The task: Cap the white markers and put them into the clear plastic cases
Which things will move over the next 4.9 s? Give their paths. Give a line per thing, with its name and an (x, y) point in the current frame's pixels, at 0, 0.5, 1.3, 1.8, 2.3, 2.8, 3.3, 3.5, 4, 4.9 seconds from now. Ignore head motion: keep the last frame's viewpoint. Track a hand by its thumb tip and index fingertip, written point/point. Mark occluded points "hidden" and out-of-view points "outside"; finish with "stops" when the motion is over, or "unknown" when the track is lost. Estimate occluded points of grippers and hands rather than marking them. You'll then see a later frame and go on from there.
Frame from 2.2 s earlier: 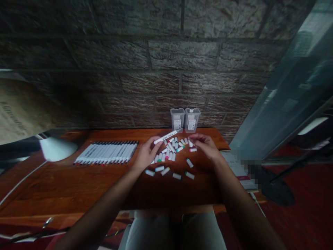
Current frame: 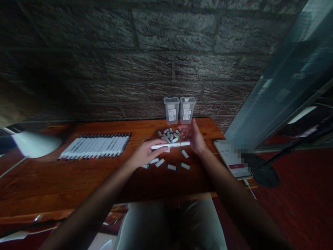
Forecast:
white marker with purple ends: (171, 145) (173, 150) (164, 137) (158, 130) (158, 132) (165, 130) (181, 109) (177, 97) (167, 110) (168, 111)
white marker cap with purple end: (185, 144) (187, 149) (176, 134) (171, 135) (174, 135) (181, 127) hidden hidden hidden hidden
left hand: (166, 150)/(168, 145) (170, 155)/(171, 150) (161, 142)/(161, 134) (148, 129)/(145, 127) (147, 129)/(148, 125) (154, 133)/(155, 127) (142, 126)/(145, 124) (143, 126)/(146, 126) (139, 126)/(143, 126) (130, 132)/(132, 135)
right hand: (195, 118)/(178, 129) (194, 119)/(177, 134) (178, 128)/(179, 134) (173, 137)/(173, 134) (171, 138)/(171, 134) (179, 129)/(180, 123) (191, 115)/(195, 112) (187, 97)/(190, 94) (166, 100)/(166, 101) (170, 113)/(169, 114)

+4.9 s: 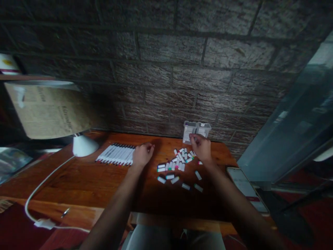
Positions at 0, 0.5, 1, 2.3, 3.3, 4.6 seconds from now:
white dual-tip marker with grey neck: hidden (146, 152) (169, 152) (179, 154) (183, 156) (173, 156)
left hand: (155, 147)/(155, 149) (152, 153)/(146, 155) (170, 149)/(170, 150) (178, 159)/(175, 155) (174, 151)/(176, 153) (174, 155)/(172, 156)
right hand: (191, 136)/(189, 137) (197, 147)/(194, 152) (196, 147)/(194, 155) (185, 154)/(184, 151) (189, 150)/(188, 153) (176, 167)/(175, 164)

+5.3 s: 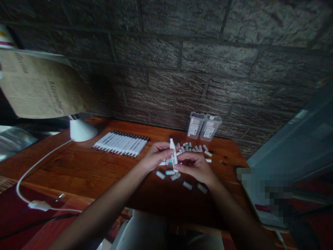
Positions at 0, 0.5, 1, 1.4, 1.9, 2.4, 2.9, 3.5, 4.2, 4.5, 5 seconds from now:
white dual-tip marker with grey neck: (174, 154) (172, 164) (172, 163) (182, 151) (194, 139) (189, 155) (187, 149) (186, 158) (205, 144) (202, 145) (202, 144)
left hand: (174, 153)/(177, 151) (169, 161)/(174, 158) (170, 161)/(174, 158) (174, 145)/(175, 145) (170, 138)/(169, 137) (175, 144)/(173, 145) (183, 159)/(182, 153) (182, 168)/(181, 164) (174, 153)/(175, 154) (170, 153)/(170, 154) (165, 160)/(165, 160)
right hand: (175, 170)/(174, 163) (171, 180)/(171, 170) (171, 179)/(171, 170) (182, 160)/(181, 156) (197, 145)/(192, 139) (189, 153)/(185, 149) (186, 152)/(190, 149) (190, 155)/(190, 149) (209, 137)/(208, 136) (206, 138)/(209, 139) (206, 138)/(207, 138)

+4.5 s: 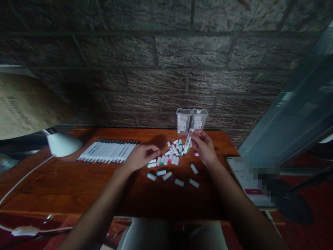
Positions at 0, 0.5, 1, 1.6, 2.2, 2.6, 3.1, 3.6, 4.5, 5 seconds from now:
white dual-tip marker with grey neck: (188, 140) (188, 140) (191, 140) (187, 147) (190, 146) (186, 148) (181, 153) (181, 152) (184, 152) (187, 150)
white marker cap with dark blue end: (152, 161) (154, 159) (159, 146) (162, 149) (161, 150) (160, 151) (159, 152) (160, 154) (160, 155) (162, 156)
left hand: (160, 154)/(160, 155) (155, 162)/(156, 161) (160, 150)/(160, 146) (164, 154)/(165, 149) (164, 154)/(163, 149) (163, 153)/(164, 151) (163, 153)/(162, 153) (164, 155)/(165, 155) (166, 156)/(166, 155) (167, 158)/(166, 157)
right hand: (191, 133)/(195, 133) (191, 134)/(194, 133) (184, 140)/(184, 130) (173, 149)/(171, 146) (175, 148)/(174, 147) (171, 152)/(170, 151) (167, 156)/(164, 153) (168, 155)/(166, 155) (169, 156)/(168, 155) (170, 157)/(171, 156)

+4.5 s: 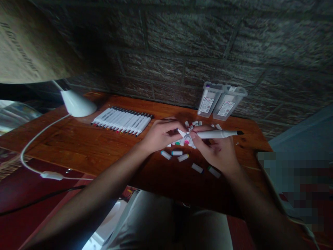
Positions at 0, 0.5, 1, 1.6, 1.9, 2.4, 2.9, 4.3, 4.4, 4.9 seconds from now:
white dual-tip marker with grey neck: (213, 134) (221, 132) (224, 133) (229, 132) (229, 131) (232, 121) (230, 119) (245, 116) (247, 117) (227, 128)
white marker cap with dark blue end: (182, 133) (184, 134) (183, 133) (185, 132) (185, 131) (170, 120) (172, 128) (188, 123) (185, 122) (181, 119)
left hand: (186, 136)/(186, 134) (188, 138)/(186, 136) (187, 136)/(187, 134) (186, 134)/(191, 131) (187, 133)/(190, 130) (176, 124)/(174, 121) (177, 134)/(174, 127) (190, 122)/(191, 116) (187, 118)/(186, 116) (182, 114)/(178, 119)
right hand: (193, 136)/(190, 134) (195, 137)/(194, 137) (197, 136)/(198, 137) (201, 133)/(201, 134) (201, 133)/(201, 134) (208, 123)/(206, 125) (209, 121)/(208, 124) (230, 112)/(226, 125) (230, 112)/(226, 125) (205, 125)/(202, 124)

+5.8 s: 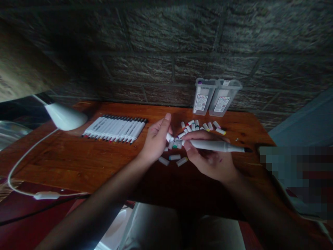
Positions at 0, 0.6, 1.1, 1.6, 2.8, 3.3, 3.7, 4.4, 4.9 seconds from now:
white dual-tip marker with grey neck: (210, 145) (203, 151) (208, 149) (216, 147) (200, 155) (207, 151) (215, 148) (200, 151) (210, 148)
right hand: (185, 147)/(183, 142) (181, 149)/(174, 142) (180, 151)/(178, 153) (185, 147)/(183, 142) (179, 149)/(173, 143) (182, 148)/(178, 144) (184, 148)/(182, 141) (181, 149)/(174, 140) (182, 148)/(180, 143)

